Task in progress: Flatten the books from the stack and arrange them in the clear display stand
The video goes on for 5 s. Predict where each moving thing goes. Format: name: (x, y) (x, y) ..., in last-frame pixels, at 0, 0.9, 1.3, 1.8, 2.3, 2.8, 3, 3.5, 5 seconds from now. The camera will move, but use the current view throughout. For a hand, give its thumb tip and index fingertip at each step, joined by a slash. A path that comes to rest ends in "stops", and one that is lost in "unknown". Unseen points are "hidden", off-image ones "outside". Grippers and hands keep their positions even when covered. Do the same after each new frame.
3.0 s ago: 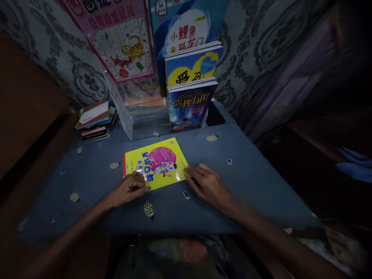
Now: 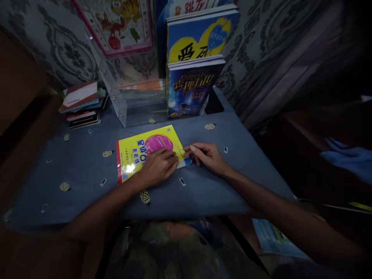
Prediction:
left hand: (178, 162)/(177, 162) (144, 150)/(142, 139) (142, 159)/(136, 156) (139, 159)/(135, 156) (133, 153)/(131, 153) (137, 142)/(137, 132) (146, 141)/(149, 131) (164, 160)/(171, 151) (165, 181)/(176, 178)
right hand: (188, 147)/(183, 153) (183, 173)/(179, 161) (168, 148)/(167, 135) (154, 140)/(155, 128) (150, 137)/(153, 126) (162, 129)/(155, 124) (162, 127)/(155, 123) (159, 132)/(156, 124) (157, 147)/(152, 137)

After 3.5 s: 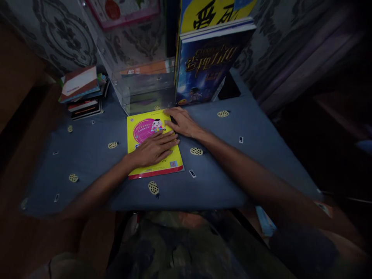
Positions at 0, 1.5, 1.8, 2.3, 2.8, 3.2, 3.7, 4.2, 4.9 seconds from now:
left hand: (172, 152)/(180, 142) (175, 173)/(186, 170) (174, 168)/(178, 165) (148, 135)/(143, 122) (144, 133)/(139, 121) (144, 133)/(139, 121) (144, 133)/(139, 122) (144, 133)/(139, 121) (143, 135)/(140, 125)
right hand: (165, 122)/(162, 113) (164, 138)/(158, 127) (164, 142)/(159, 128) (163, 142)/(160, 128) (147, 133)/(148, 119) (150, 130)/(159, 113) (150, 133)/(161, 115) unknown

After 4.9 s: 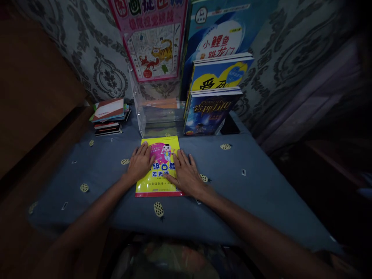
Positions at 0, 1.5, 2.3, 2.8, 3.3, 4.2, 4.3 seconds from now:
left hand: (154, 156)/(151, 147) (167, 212)/(158, 179) (205, 225)/(195, 188) (200, 235)/(197, 197) (184, 237)/(185, 195) (157, 159)/(152, 147) (157, 158)/(152, 146)
right hand: (162, 172)/(172, 155) (163, 171)/(172, 155) (173, 160)/(172, 156) (170, 165)/(172, 156) (170, 167)/(172, 155) stops

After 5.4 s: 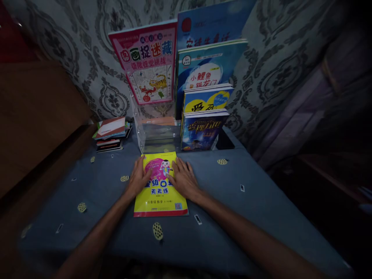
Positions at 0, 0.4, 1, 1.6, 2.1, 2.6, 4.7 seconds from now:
yellow workbook with pink circle: (160, 181) (162, 185) (161, 183) (160, 170) (157, 153) (124, 23) (140, 51)
left hand: (150, 167)/(145, 156) (151, 164)/(146, 164) (144, 148)/(149, 153) (139, 161)/(150, 157) (144, 156)/(145, 147) (118, 61)/(115, 56) (131, 73)/(130, 69)
right hand: (167, 174)/(171, 162) (167, 175)/(171, 163) (174, 155)/(167, 158) (179, 161)/(173, 153) (176, 148)/(177, 146) (160, 26)/(160, 12) (165, 29)/(161, 9)

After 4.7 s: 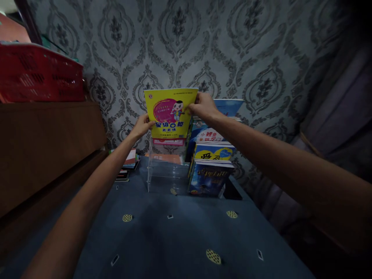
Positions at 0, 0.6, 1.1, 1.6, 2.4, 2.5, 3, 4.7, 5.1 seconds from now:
red-brown and white book: (130, 158) (130, 158) (130, 158) (130, 158) (130, 158) (130, 158) (119, 159) (125, 201) (125, 205)
left hand: (156, 122)/(155, 119) (156, 124)/(156, 121) (159, 120)/(156, 118) (160, 121)/(160, 120) (160, 122)/(159, 119) (160, 123)/(159, 119) (141, 153)/(136, 153) (134, 183)/(133, 179) (129, 184)/(129, 178)

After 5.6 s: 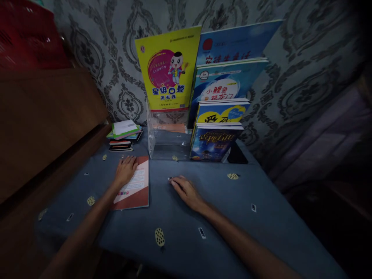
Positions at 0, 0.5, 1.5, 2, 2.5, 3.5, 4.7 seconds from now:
red-brown and white book: (132, 184) (144, 198) (186, 199) stops
left hand: (136, 163)/(136, 158) (147, 173)/(147, 166) (183, 176)/(185, 167) (183, 179)/(183, 167) (184, 178)/(184, 166) (186, 179)/(192, 171) (196, 177)/(201, 169)
right hand: (171, 182)/(167, 184) (172, 182)/(167, 183) (186, 175)/(180, 172) (187, 174)/(186, 165) (192, 175)/(193, 165) (199, 172)/(194, 165) (205, 169)/(199, 162)

